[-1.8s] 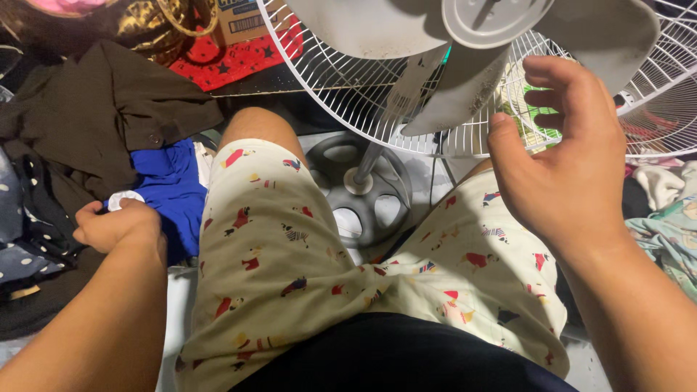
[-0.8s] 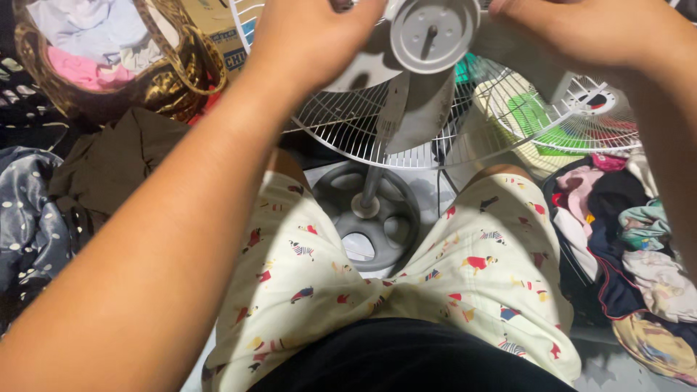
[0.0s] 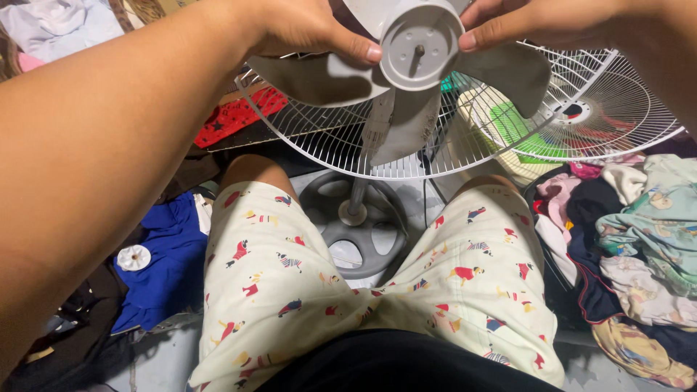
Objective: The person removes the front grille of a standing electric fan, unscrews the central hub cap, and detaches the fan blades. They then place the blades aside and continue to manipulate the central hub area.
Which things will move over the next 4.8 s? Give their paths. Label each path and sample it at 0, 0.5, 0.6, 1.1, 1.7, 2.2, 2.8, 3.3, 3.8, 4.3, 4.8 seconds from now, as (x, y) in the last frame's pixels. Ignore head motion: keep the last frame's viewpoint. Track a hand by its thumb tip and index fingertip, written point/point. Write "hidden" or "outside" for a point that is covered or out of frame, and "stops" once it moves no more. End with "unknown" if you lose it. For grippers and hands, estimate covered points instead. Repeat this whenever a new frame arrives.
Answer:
grey five-blade fan propeller: (419, 49) (431, 68) (428, 76) (432, 98) (407, 143) (406, 148) (394, 138) (344, 121) (294, 168) (311, 193) (311, 190)
left hand: (376, 61)/(373, 47) (380, 86)/(370, 72) (379, 91)/(372, 79) (382, 116)/(394, 73) (365, 157)/(373, 108) (365, 159)/(371, 118) (308, 133)/(281, 130) (269, 125)/(303, 125) (262, 202)/(273, 160) (280, 225)/(279, 174) (264, 205)/(285, 183)
right hand: (467, 46)/(452, 46) (481, 59)/(470, 62) (481, 66)/(470, 66) (482, 89)/(472, 84) (455, 143)/(438, 141) (450, 147)/(431, 144) (448, 134)/(433, 135) (397, 186)/(394, 121) (357, 215)/(348, 154) (360, 232)/(356, 168) (358, 228)/(356, 168)

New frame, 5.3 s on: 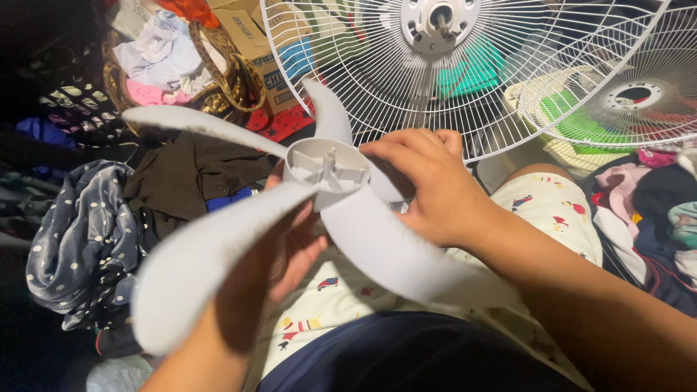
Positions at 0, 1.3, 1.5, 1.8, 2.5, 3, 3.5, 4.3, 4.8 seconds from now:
grey five-blade fan propeller: (328, 169) (368, 133) (365, 142) (360, 145) (356, 139) (301, 149) (272, 187) (326, 158) (314, 144)
left hand: (300, 187)/(320, 178) (326, 162)/(329, 151) (327, 173)/(326, 159) (323, 174)/(322, 154) (315, 171)/(317, 159) (220, 173)/(265, 154) (216, 204)/(270, 183) (263, 177)/(313, 158) (236, 152)/(279, 132)
right hand: (378, 202)/(364, 150) (408, 150)/(375, 159) (404, 158)/(375, 160) (397, 162)/(379, 164) (393, 157)/(378, 157) (333, 214)/(327, 133) (346, 183)/(337, 135) (339, 214)/(347, 123) (328, 213)/(338, 109)

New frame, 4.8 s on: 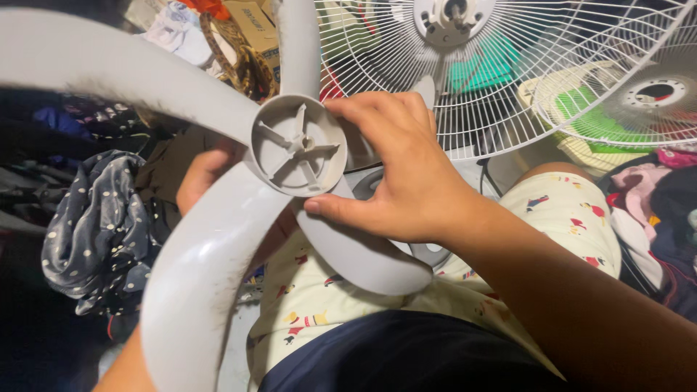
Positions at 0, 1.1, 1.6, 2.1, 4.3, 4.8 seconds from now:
grey five-blade fan propeller: (298, 145) (123, 186) (108, 192) stops
white grille lock nut: (454, 9) hidden hidden hidden (416, 18) (406, 16)
left hand: (224, 150)/(270, 129) (162, 189)/(137, 162) (186, 127)/(171, 113) (273, 8)/outside outside outside
right hand: (316, 216)/(327, 107) (406, 112)/(357, 126) (432, 89)/(344, 92) (426, 143)/(423, 104) (413, 43)/outside (412, 54)/outside

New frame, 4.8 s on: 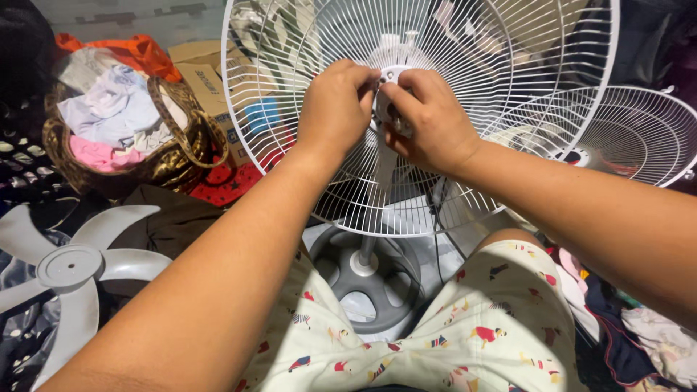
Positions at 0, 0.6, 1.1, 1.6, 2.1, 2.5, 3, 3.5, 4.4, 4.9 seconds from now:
white grille lock nut: (389, 106) (399, 89) (410, 102) (415, 106) (417, 96) (406, 104) (399, 105) (409, 107) (394, 94) (404, 107)
left hand: (371, 88)/(376, 74) (382, 82)/(388, 66) (410, 81)/(390, 92) (417, 81)/(395, 90) (417, 68)/(405, 73) (409, 80)/(392, 91) (375, 86)/(368, 97) (402, 86)/(379, 84) (387, 81)/(378, 112) (393, 81)/(376, 68)
right hand: (390, 132)/(384, 89) (411, 137)/(389, 93) (411, 108)/(378, 126) (414, 95)/(380, 109) (413, 89)/(385, 96) (400, 75)/(395, 80) (382, 118)/(419, 108) (419, 101)/(391, 103) (388, 114)/(410, 87) (417, 106)/(381, 106)

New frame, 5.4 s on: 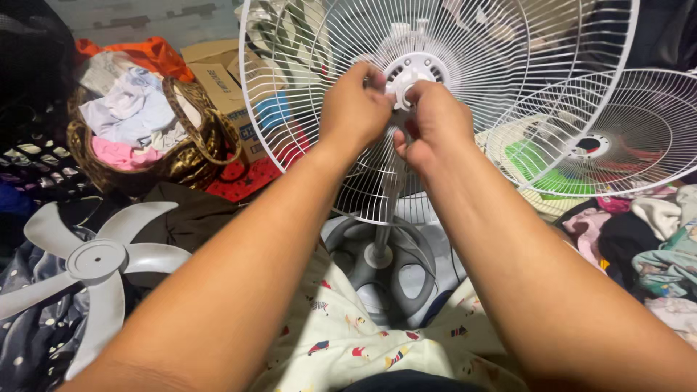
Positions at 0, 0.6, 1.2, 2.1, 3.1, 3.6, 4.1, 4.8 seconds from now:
white grille lock nut: (406, 90) (402, 93) (414, 90) (416, 96) (421, 88) (430, 116) (440, 102) (428, 92)
left hand: (388, 99)/(380, 88) (381, 112)/(382, 103) (413, 57)/(394, 70) (401, 73)/(388, 74) (418, 63)/(398, 75) (430, 86)/(426, 62) (431, 77)/(424, 65) (414, 72)/(397, 70)
right hand: (411, 94)/(413, 94) (418, 75)/(412, 80) (427, 104)/(389, 106) (430, 99)/(396, 100) (424, 114)/(403, 117) (429, 105)/(398, 95) (435, 74)/(407, 101) (448, 97)/(418, 128)

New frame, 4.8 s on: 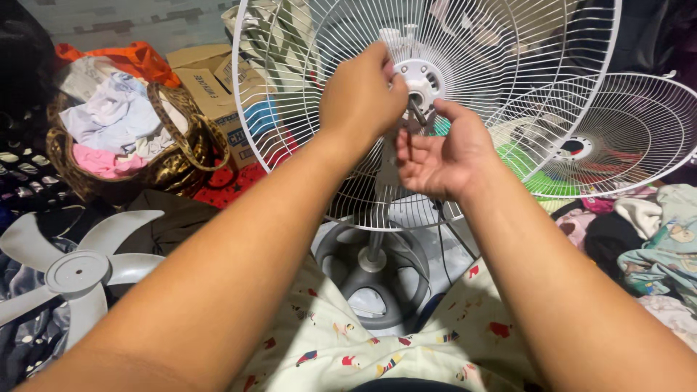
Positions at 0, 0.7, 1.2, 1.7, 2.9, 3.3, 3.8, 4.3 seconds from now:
left hand: (403, 79)/(387, 77) (400, 85)/(384, 92) (394, 79)/(375, 76) (417, 95)/(419, 74) (399, 111)/(392, 119) (407, 79)/(386, 94) (399, 89)/(392, 91) (395, 84)/(389, 112)
right hand: (437, 103)/(408, 133) (419, 91)/(424, 124) (459, 83)/(440, 114) (419, 123)/(385, 106) (424, 83)/(425, 98) (440, 109)/(426, 128) (437, 100)/(402, 119) (414, 85)/(422, 96)

